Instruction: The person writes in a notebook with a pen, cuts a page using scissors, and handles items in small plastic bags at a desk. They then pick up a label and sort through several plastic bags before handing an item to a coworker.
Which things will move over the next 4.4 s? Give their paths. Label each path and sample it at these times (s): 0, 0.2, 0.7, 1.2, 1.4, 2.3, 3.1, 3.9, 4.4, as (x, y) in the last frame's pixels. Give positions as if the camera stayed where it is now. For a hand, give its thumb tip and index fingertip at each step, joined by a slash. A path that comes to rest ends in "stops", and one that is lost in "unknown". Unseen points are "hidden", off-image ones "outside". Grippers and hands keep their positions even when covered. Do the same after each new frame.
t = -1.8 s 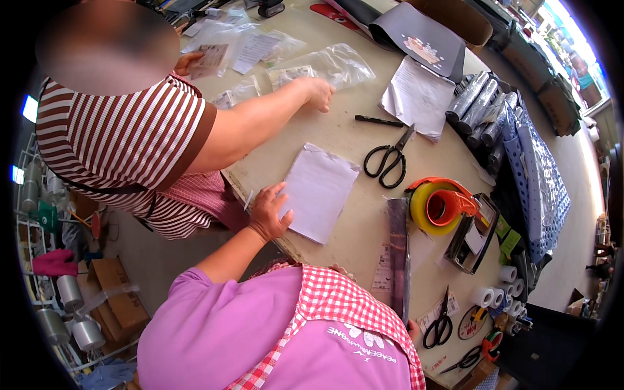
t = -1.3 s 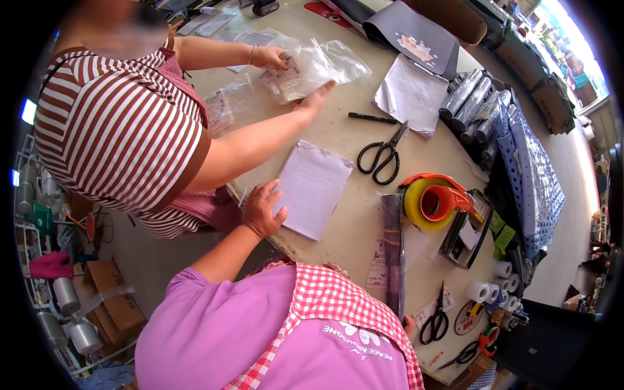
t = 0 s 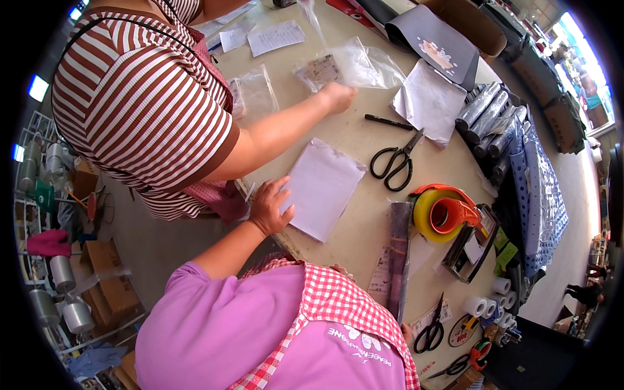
left hand: (292, 206)/(288, 193) (291, 207)/(287, 193) (290, 207)/(285, 193) (291, 206)/(287, 193) (291, 207)/(287, 193) (294, 206)/(288, 194) (285, 207)/(282, 194) (298, 204)/(294, 193) (304, 200)/(300, 188)
right hand: (383, 330)/(395, 323) (381, 330)/(394, 324) (382, 330)/(395, 323) (382, 331)/(396, 324) (384, 330)/(397, 320) (394, 317)/(397, 313) (379, 331)/(392, 324) (391, 320)/(403, 312) (404, 304)/(416, 298)

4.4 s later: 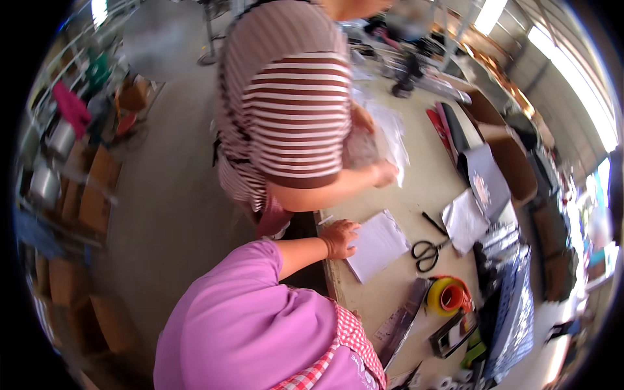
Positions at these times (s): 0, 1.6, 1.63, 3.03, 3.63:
left hand: (355, 249)/(355, 238) (242, 268)/(244, 260) (243, 268)/(244, 260) (333, 284)/(339, 277) (337, 279)/(348, 268)
right hand: (378, 368)/(388, 367) (366, 388)/outside (369, 388)/outside (388, 385)/(400, 387) (387, 386)/(393, 387)

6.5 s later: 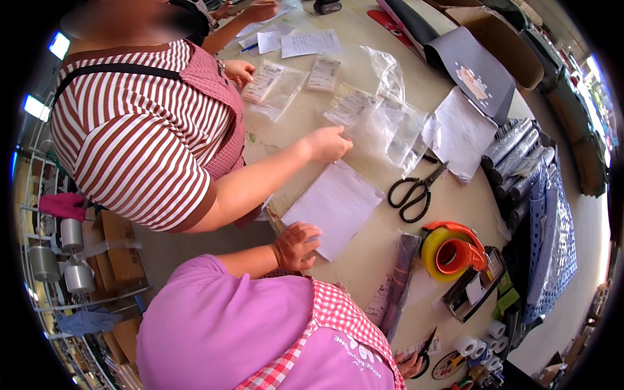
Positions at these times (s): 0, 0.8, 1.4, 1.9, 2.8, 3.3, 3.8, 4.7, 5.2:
large black scissors: (422, 357) (422, 357) (422, 357) (422, 357) (418, 344) (424, 372) (425, 382) stops
stack of printed shipping labels: (417, 350) (417, 350) (417, 350) (417, 350) (417, 350) (417, 350) (417, 350) (422, 348) (419, 384)
left hand: (312, 257)/(317, 244) (311, 258)/(316, 244) (325, 166)/(328, 159) (339, 144)/(345, 139) (328, 267)/(338, 256) (380, 367)/(397, 362) (380, 361)/(392, 348) (384, 361)/(402, 351) (403, 383)/(401, 381)
right hand: (405, 355)/(417, 354) (406, 354)/(414, 353) (402, 347)/(415, 348) (404, 345)/(414, 347) (408, 360)/(415, 361) (411, 384)/(422, 384) (430, 344)/(446, 339) (430, 346)/(435, 340) outside/(444, 380)

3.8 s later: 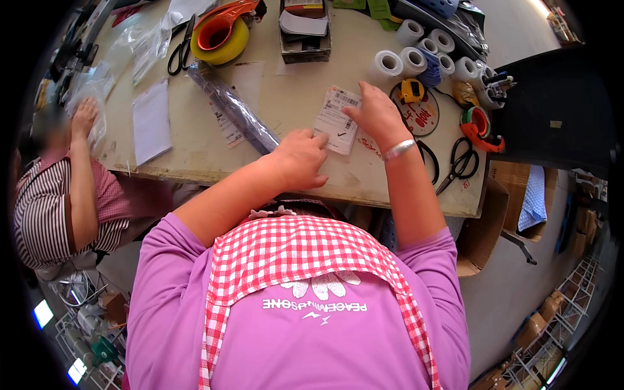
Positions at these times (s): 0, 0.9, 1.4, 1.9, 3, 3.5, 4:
stack of printed shipping labels: (337, 119) (338, 118) (331, 132) (255, 155) (196, 138) (195, 142) (215, 138)
left hand: (322, 177)/(319, 153) (325, 172)/(329, 144) (327, 159)/(336, 163) (277, 183)/(287, 195) (203, 151)/(214, 154) (204, 155)/(215, 155) (221, 148)/(237, 143)
right hand: (351, 109)/(363, 89) (351, 109)/(354, 101) (353, 128)/(355, 92) (262, 138)/(251, 80) (221, 144)/(225, 145) (225, 146)/(229, 134) (250, 151)/(267, 134)

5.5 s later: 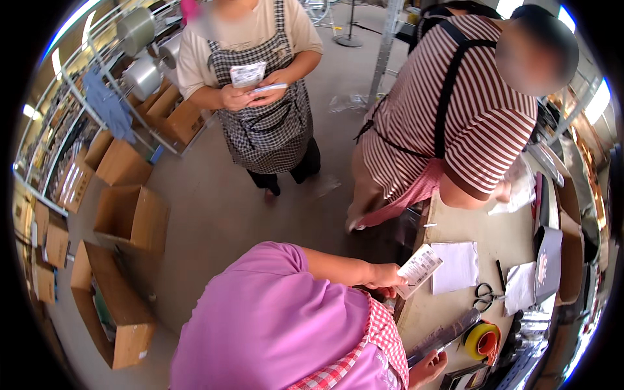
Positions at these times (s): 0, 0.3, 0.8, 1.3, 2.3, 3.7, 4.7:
stack of printed shipping labels: (417, 270) (385, 255) (389, 253) (366, 236) (414, 358) (305, 263) (307, 263)
left hand: (407, 282)/(408, 287) (377, 268)/(378, 274) (377, 263)/(378, 270) (354, 247)/(356, 254) (405, 357)/(398, 353) (293, 263)/(292, 262) (293, 267)/(293, 264)
right hand: (434, 350)/(442, 352) (433, 335)/(443, 333) (400, 365)/(407, 368) (398, 366)/(407, 366) outside (406, 374)/(411, 372) (412, 374)/(416, 373)

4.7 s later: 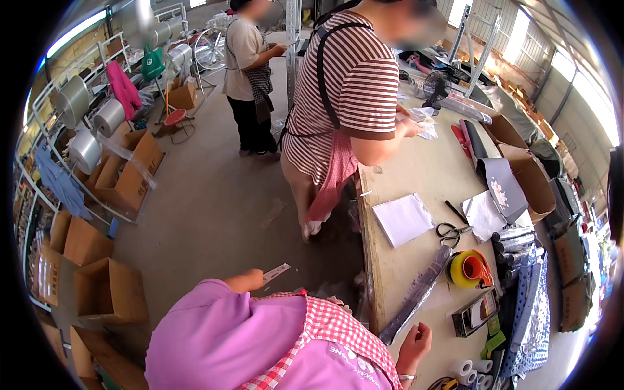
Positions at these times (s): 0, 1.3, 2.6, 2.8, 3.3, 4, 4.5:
stack of printed shipping labels: (275, 273) (235, 259) (353, 254) (371, 256) (381, 253) (378, 257) (381, 249)
left hand: (264, 280)/(263, 279) (225, 264)/(225, 264) (347, 248)/(354, 243) (365, 249)/(373, 243) (380, 249)/(386, 245) (379, 254)/(386, 247) (382, 248)/(387, 242)
right hand: (416, 328)/(419, 326) (356, 302)/(363, 297) (401, 359)/(397, 361) (393, 363)/(392, 364) (387, 362)/(387, 362) (383, 365)/(384, 365) (388, 360)/(388, 360)

